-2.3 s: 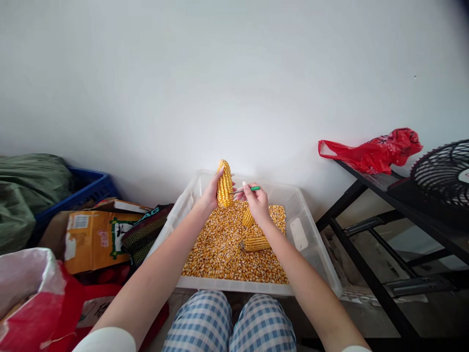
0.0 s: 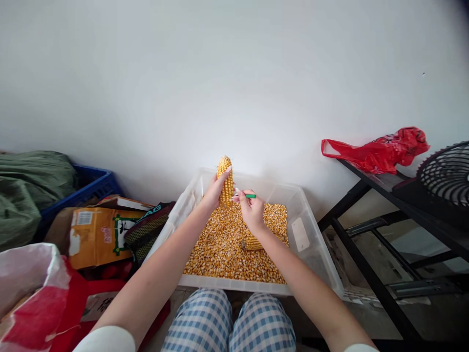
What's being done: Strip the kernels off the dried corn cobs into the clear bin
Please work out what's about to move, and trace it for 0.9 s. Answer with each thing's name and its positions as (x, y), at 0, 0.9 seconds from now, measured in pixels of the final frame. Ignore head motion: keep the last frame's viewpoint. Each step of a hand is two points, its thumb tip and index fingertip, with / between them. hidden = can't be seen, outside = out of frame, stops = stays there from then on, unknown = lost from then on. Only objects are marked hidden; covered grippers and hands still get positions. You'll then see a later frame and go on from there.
dried yellow corn cob: (226, 181) (235, 182)
left hand: (230, 171)/(231, 175) (243, 181)/(240, 180)

